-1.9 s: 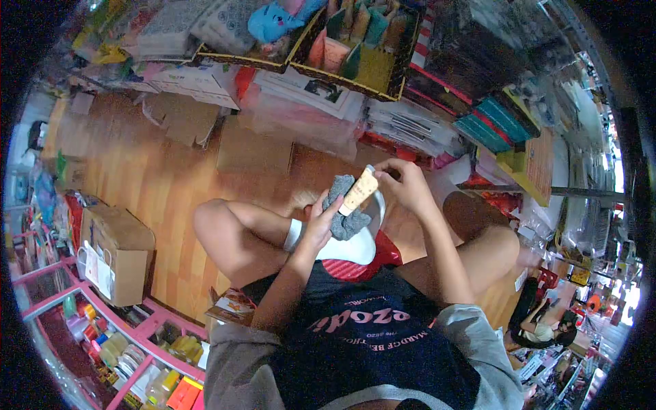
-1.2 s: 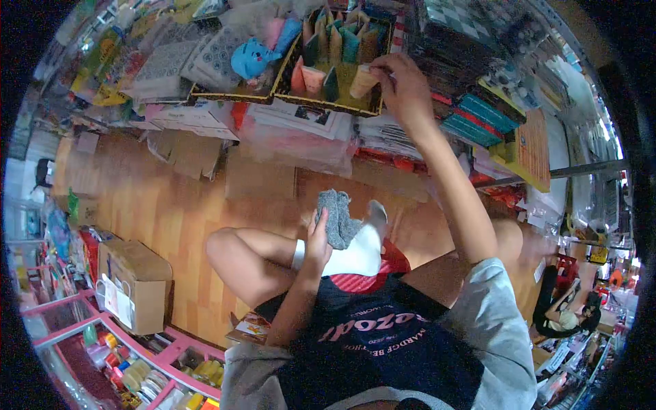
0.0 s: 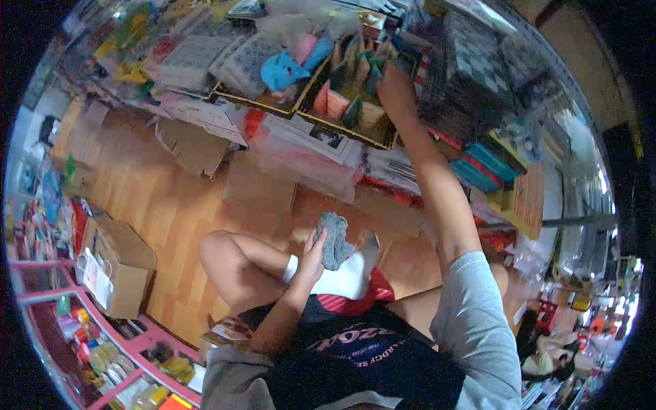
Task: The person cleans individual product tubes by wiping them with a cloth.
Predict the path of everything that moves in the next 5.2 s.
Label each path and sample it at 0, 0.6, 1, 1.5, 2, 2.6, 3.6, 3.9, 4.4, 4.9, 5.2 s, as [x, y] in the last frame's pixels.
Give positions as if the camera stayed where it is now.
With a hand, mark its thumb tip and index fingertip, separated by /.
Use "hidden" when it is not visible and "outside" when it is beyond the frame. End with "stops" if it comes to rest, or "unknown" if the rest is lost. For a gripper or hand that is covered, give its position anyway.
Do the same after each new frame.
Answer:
grey cleaning cloth: [334, 241] [334, 241] [343, 254] [332, 242] [332, 240] [332, 238] [333, 241] [332, 240] [335, 246] [338, 252] [340, 251]
turquoise tube with white cap: [375, 78] [365, 124] [341, 251] [336, 246] [340, 246] [334, 252] [338, 251] [340, 247] [350, 238] stops
left hand: [322, 229]/[327, 224] [321, 228]/[328, 223] [323, 232]/[343, 232] [326, 232]/[335, 226] [312, 226]/[337, 225] [309, 227]/[334, 226] [318, 230]/[336, 226] [321, 231]/[335, 225] [325, 234]/[339, 230] [328, 237]/[339, 235] [343, 249]/[341, 233]
right hand: [379, 77]/[388, 72] [397, 114]/[408, 112] [351, 234]/[355, 232] [331, 272]/[344, 220] [337, 270]/[346, 221] [334, 278]/[338, 229] [332, 277]/[343, 236] [336, 271]/[346, 234] [338, 260]/[360, 216] [339, 262]/[364, 219] [344, 261]/[366, 215]

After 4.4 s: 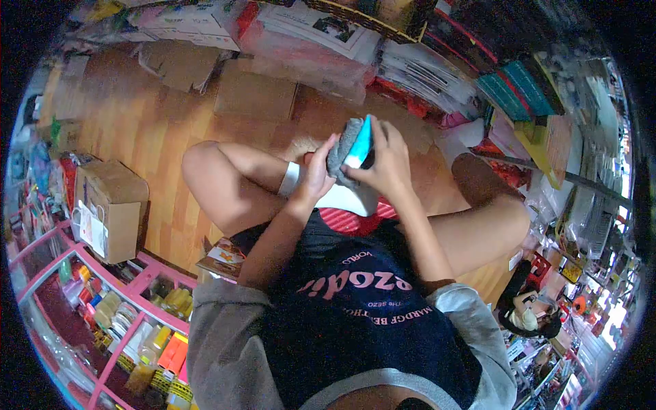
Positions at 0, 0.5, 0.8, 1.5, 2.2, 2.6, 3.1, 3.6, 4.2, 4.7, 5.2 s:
turquoise tube with white cap: [360, 143] [361, 146] [360, 147] [442, 29] [416, 21] [409, 16] stops
left hand: [331, 136]/[349, 133] [335, 141]/[348, 139] [353, 155]/[350, 137] [343, 140]/[348, 131] [340, 139]/[346, 128] [339, 138]/[345, 128] [339, 136]/[344, 127] [337, 136]/[341, 128] [337, 136]/[341, 128] [340, 138]/[343, 130] [342, 139]/[343, 131]
right hand: [347, 168]/[376, 116] [348, 171]/[381, 120] [354, 170]/[384, 115] [477, 36]/[475, 22] [433, 24]/[432, 10] [426, 14]/[423, 1] outside outside outside outside outside

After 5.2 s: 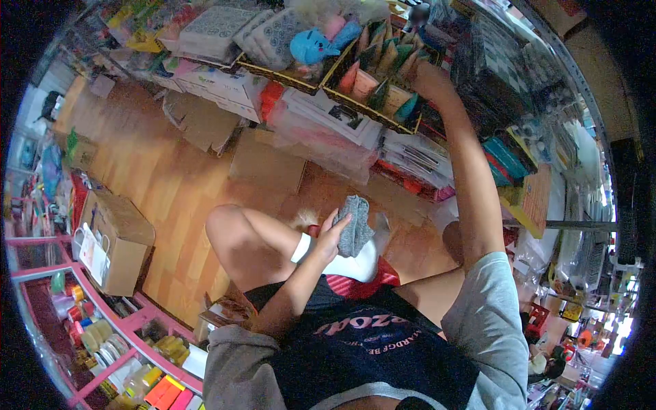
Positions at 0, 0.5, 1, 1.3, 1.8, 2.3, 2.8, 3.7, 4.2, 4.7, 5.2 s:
left hand: [349, 215]/[350, 208] [349, 215]/[349, 208] [349, 215]/[351, 208] [348, 214]/[350, 208] [348, 213]/[349, 205] [328, 211]/[341, 205] [338, 212]/[346, 206] [348, 218]/[350, 206] [338, 210]/[352, 205] [343, 215]/[353, 209] [348, 217]/[354, 208]
right hand: [410, 84]/[418, 75] [411, 86]/[415, 84] [415, 64]/[423, 59] [411, 54]/[415, 45] [415, 31]/[424, 23] [365, 178]/[369, 168] [356, 193]/[372, 189] [370, 180]/[372, 172] [360, 196]/[370, 188] [363, 189]/[369, 185] [359, 193]/[362, 191]

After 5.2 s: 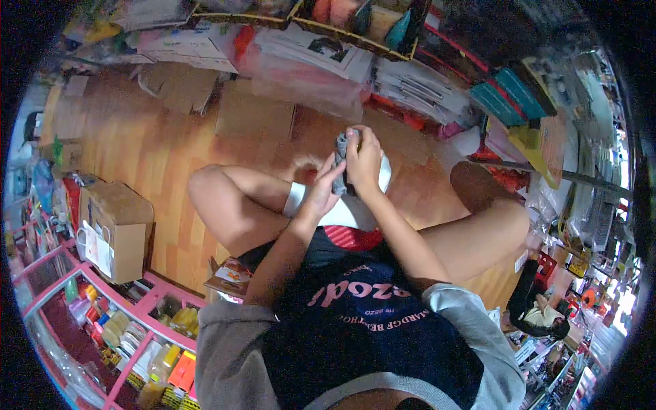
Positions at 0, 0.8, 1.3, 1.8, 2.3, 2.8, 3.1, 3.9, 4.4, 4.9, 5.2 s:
grey cleaning cloth: [340, 164] [337, 170] [337, 170] [337, 168] [337, 170] [338, 171] [338, 171] [340, 150] [333, 155] [357, 175] [352, 183]
mustard yellow tube with white cap: [352, 143] outside outside outside stops
pale peach tube: hidden hidden hidden hidden hidden hidden hidden [344, 174] [358, 159] [374, 143] [367, 171]
left hand: [340, 161]/[347, 149] [335, 157]/[333, 149] [333, 158]/[333, 152] [333, 157]/[333, 149] [334, 159]/[334, 151] [332, 159]/[333, 154] [332, 159]/[332, 153] [330, 166]/[338, 158] [331, 167]/[341, 159] [349, 175]/[349, 159] [354, 176]/[351, 159]
right hand: [350, 132]/[355, 130] outside outside outside outside outside outside [336, 161]/[354, 142] [331, 163]/[339, 145] [379, 98]/[381, 101] [360, 133]/[372, 130]

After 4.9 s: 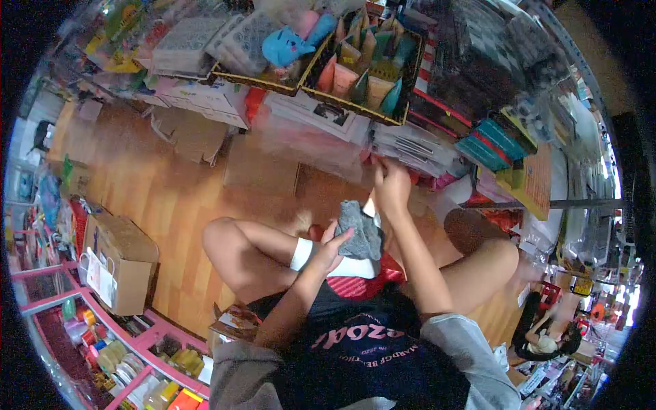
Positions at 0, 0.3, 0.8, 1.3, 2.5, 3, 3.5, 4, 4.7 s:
grey cleaning cloth: [358, 231] [353, 238] [350, 250] [329, 217] [345, 229] [342, 224] stops
pale peach tube: [372, 201] [367, 226] [342, 218] [333, 216] [375, 193] [384, 62] [368, 64] stops
left hand: [351, 230]/[351, 216] [355, 231]/[352, 215] [345, 229]/[345, 216] [306, 212]/[327, 202] [338, 214]/[339, 205] [333, 210]/[335, 202] [334, 209]/[334, 201] [334, 209]/[335, 202] [326, 211]/[339, 206]
right hand: [376, 161]/[378, 163] [360, 193]/[371, 189] [346, 225]/[343, 211] [340, 232]/[340, 218] [397, 177]/[396, 172] [386, 42]/[395, 39] [366, 50]/[373, 47] [375, 37]/[385, 39] [393, 163]/[389, 162]

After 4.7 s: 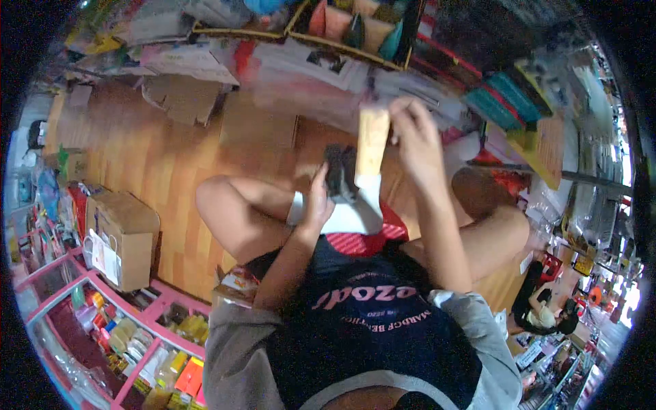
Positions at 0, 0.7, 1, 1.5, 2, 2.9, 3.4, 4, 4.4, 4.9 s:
grey cleaning cloth: [340, 174] [339, 173] [348, 178] [352, 185] [356, 193] [360, 195] [359, 196] [359, 196] [360, 199] [357, 220]
pale yellow patterned tube: [371, 145] [354, 183] [360, 187] [362, 190] [374, 175] [377, 176] [375, 177] [374, 178] [370, 171] [369, 187]
left hand: [323, 164]/[336, 158] [344, 170]/[346, 159] [352, 174]/[355, 164] [340, 167]/[363, 167] [360, 188]/[362, 173] [361, 190]/[362, 173] [362, 189]/[363, 176] [361, 189]/[361, 174] [350, 180]/[359, 170] [358, 187]/[366, 180]
right hand: [393, 109]/[389, 108] [353, 199]/[368, 161] [359, 215]/[378, 161] [361, 219]/[379, 162] [366, 202]/[396, 150] [382, 186]/[396, 151] [377, 190]/[392, 153] [382, 187]/[394, 154] [361, 210]/[399, 143] [357, 209]/[383, 145]

